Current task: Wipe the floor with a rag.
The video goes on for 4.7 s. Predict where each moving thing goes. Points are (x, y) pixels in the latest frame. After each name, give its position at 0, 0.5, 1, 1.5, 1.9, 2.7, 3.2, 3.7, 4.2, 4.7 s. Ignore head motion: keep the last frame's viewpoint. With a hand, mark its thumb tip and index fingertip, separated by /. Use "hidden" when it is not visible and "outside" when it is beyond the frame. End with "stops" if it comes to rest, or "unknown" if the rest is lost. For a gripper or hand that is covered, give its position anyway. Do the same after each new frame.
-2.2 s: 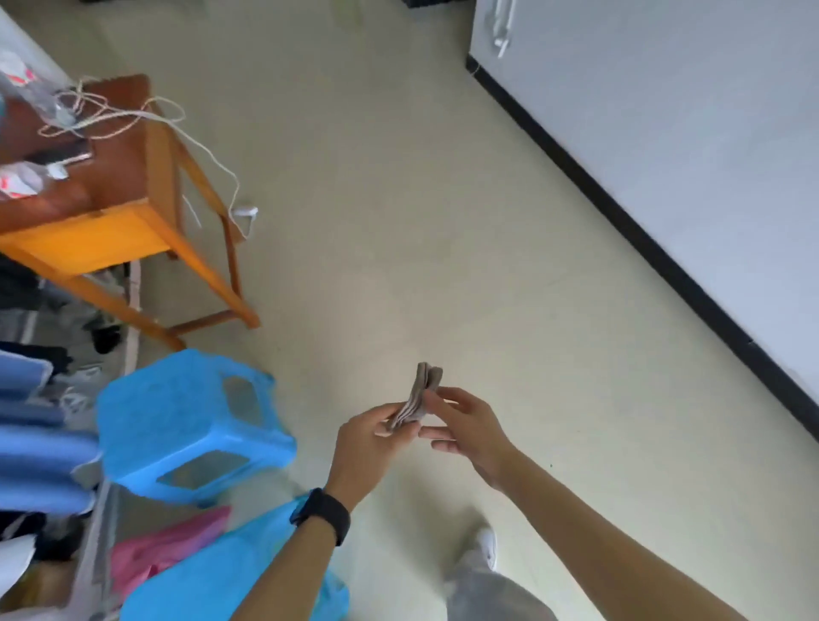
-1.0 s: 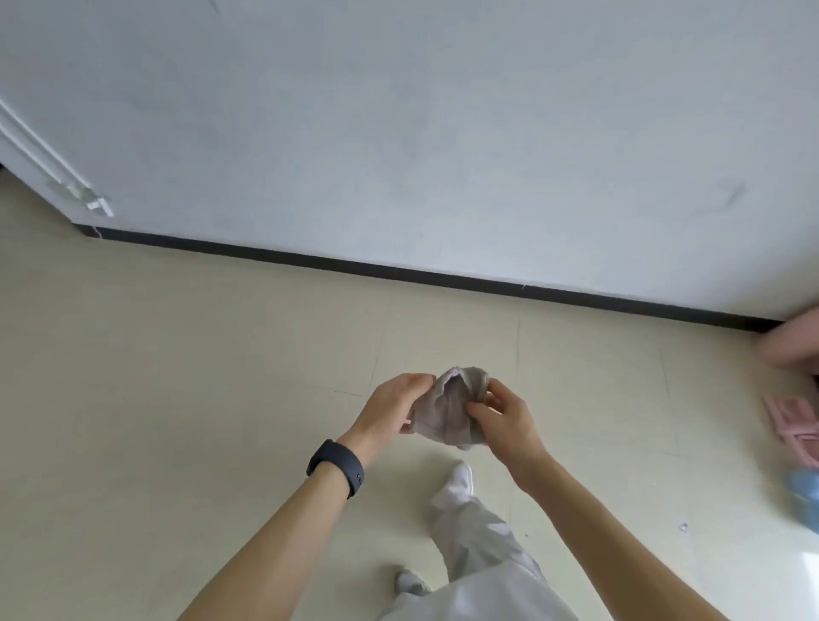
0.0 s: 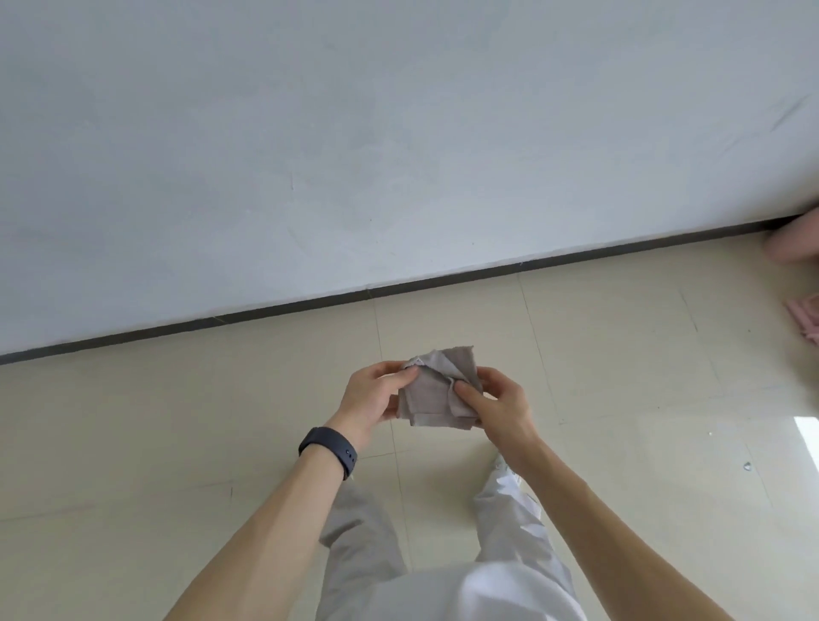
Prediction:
gray rag: (438, 387) (416, 357) (500, 377) (578, 371) (608, 356) (578, 283) (567, 272) (590, 315) (627, 355) (623, 383)
left hand: (420, 372)/(419, 371) (406, 350)/(419, 359) (463, 349)/(466, 348) (534, 349)/(539, 335) (547, 333)/(547, 312) (542, 331)/(544, 311) (541, 331)/(543, 311) (541, 330)/(543, 311) (544, 328)/(545, 310) (562, 376)/(565, 352)
right hand: (459, 385)/(456, 376) (402, 368)/(411, 347) (505, 379)/(499, 373) (580, 377)/(578, 370) (600, 367)/(612, 358) (576, 293)/(581, 283) (567, 284)/(567, 273) (594, 329)/(593, 316) (624, 371)/(631, 356) (621, 406)/(628, 385)

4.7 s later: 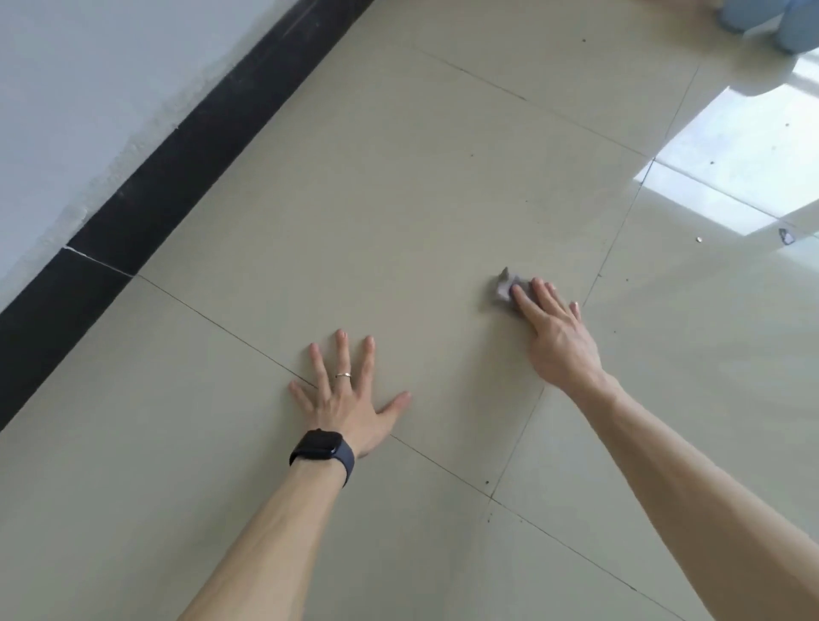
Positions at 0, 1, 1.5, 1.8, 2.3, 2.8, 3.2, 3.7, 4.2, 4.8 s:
gray rag: (513, 289) (407, 316) (314, 319) (303, 254) (230, 219) (180, 241) (215, 269) (302, 386) (370, 448) (455, 446)
left hand: (405, 392)/(367, 339) (252, 398)/(235, 361) (245, 393)/(224, 356) (240, 391)/(201, 352) (240, 392)/(202, 354) (241, 391)/(202, 351) (239, 390)/(201, 352) (240, 390)/(202, 352) (299, 435)/(279, 392) (339, 479)/(314, 434)
right hand: (549, 334)/(522, 285) (441, 363)/(422, 310) (348, 352)/(321, 314) (333, 287)/(314, 248) (256, 245)/(232, 209) (213, 263)/(180, 235) (258, 295)/(223, 264) (350, 399)/(302, 378) (424, 465)/(377, 434) (494, 499)/(468, 443)

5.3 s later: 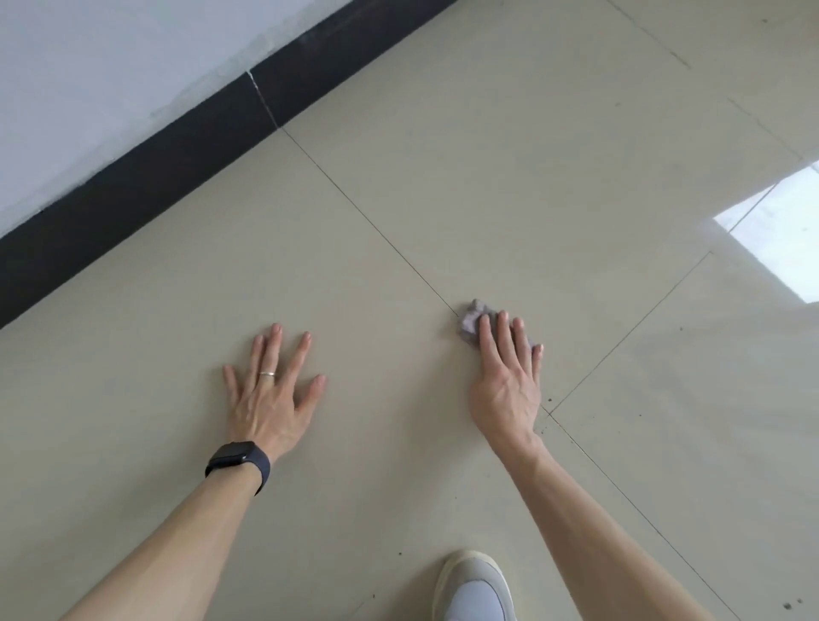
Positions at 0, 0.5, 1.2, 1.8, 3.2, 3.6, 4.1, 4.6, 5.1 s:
gray rag: (479, 323) (424, 259) (300, 254) (313, 116) (297, 235) (264, 350) (303, 427) (410, 430) (356, 421)
left hand: (318, 379)/(303, 339) (282, 361)/(268, 321) (224, 305)/(194, 275) (227, 311)/(196, 279) (217, 315)/(194, 277) (223, 324)/(198, 284) (215, 374)/(203, 333) (217, 373)/(204, 331) (107, 452)/(92, 393)
right hand: (500, 379)/(493, 319) (440, 306)/(433, 252) (324, 274)/(309, 244) (324, 144)/(328, 109) (337, 265)/(305, 226) (299, 380)/(263, 346) (330, 475)/(305, 422) (401, 489)/(416, 429) (347, 473)/(367, 417)

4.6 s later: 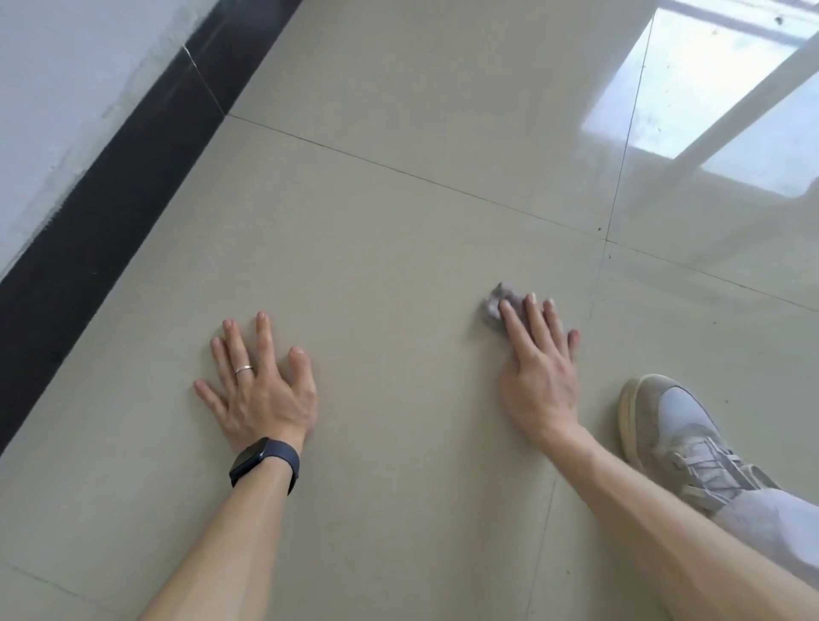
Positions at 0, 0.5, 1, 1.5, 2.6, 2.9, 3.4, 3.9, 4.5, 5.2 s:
gray rag: (505, 309) (455, 323) (379, 296) (279, 283) (150, 240) (72, 447) (195, 535) (267, 615) outside (392, 588)
left hand: (293, 353)/(258, 318) (219, 486)/(167, 439) (162, 522)/(98, 486) (153, 521)/(98, 485) (159, 519)/(101, 483) (158, 518)/(102, 482) (137, 526)/(100, 484) (150, 539)/(109, 500) (270, 592)/(232, 536) outside
right hand: (527, 365)/(511, 304) (472, 377)/(463, 313) (409, 341)/(389, 282) (297, 310)/(285, 270) (173, 260)/(162, 226) (119, 445)/(72, 431) (252, 540)/(191, 526) (331, 618)/(262, 603) outside outside/(408, 579)

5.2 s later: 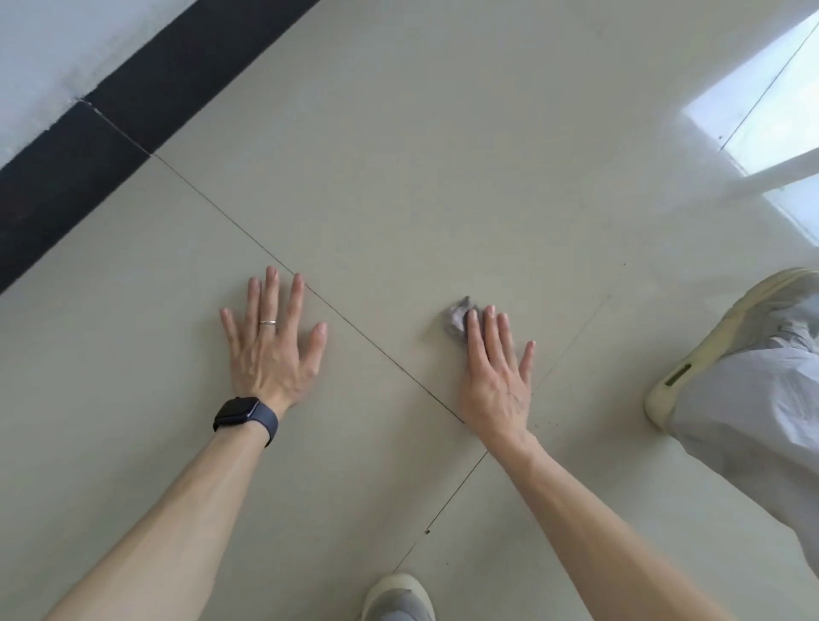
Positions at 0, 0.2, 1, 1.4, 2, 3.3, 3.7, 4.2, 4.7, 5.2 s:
gray rag: (463, 319) (383, 372) (297, 304) (228, 299) (158, 234) (216, 261) (111, 237) (273, 402) (317, 485) (330, 498)
left hand: (317, 327)/(292, 280) (255, 359)/(220, 319) (149, 335)/(103, 309) (150, 338)/(103, 308) (151, 337)/(101, 308) (138, 339)/(95, 308) (139, 335)/(87, 305) (136, 338)/(89, 310) (169, 384)/(108, 354) (230, 445)/(191, 411)
right hand: (488, 380)/(479, 315) (412, 419)/(388, 363) (348, 324)/(303, 288) (281, 308)/(233, 283) (210, 234)/(158, 214) (263, 271)/(207, 243) (153, 229)/(105, 228) (310, 404)/(258, 408) (350, 500)/(303, 485) (365, 524)/(315, 499)

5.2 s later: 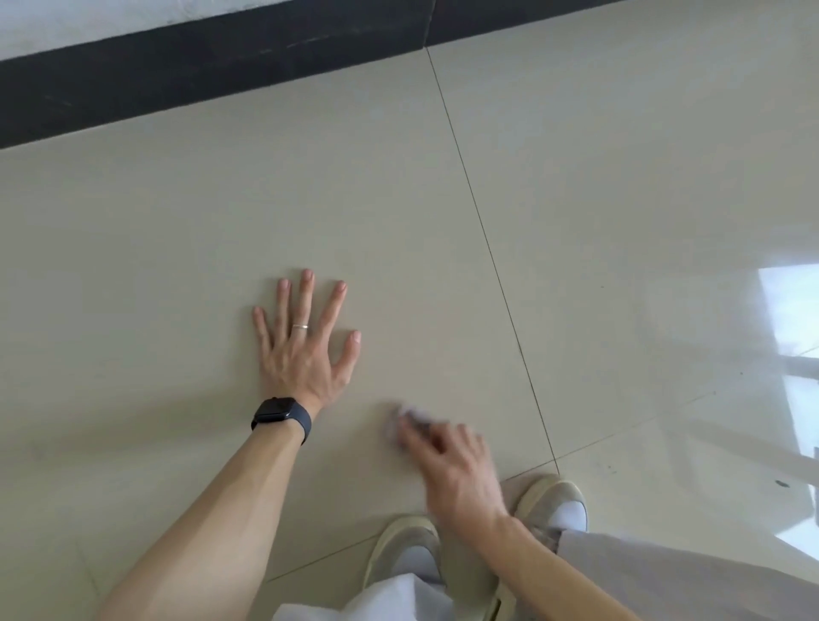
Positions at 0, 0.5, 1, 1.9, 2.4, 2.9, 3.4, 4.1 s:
gray rag: (412, 426) (364, 379) (299, 237) (156, 126) (179, 249) (268, 541) (175, 518) (119, 420)
left hand: (350, 335)/(334, 287) (324, 330)/(317, 287) (133, 329)/(72, 305) (133, 326)/(66, 300) (124, 332)/(69, 302) (124, 516)/(59, 515) (118, 521)/(58, 517) (118, 520)/(68, 510)
right hand: (431, 464)/(401, 421) (396, 398)/(352, 378) (330, 270)/(292, 226) (197, 140)/(155, 118) (214, 260)/(168, 239) (292, 503)/(257, 541) (219, 508)/(166, 523) (174, 408)/(111, 422)

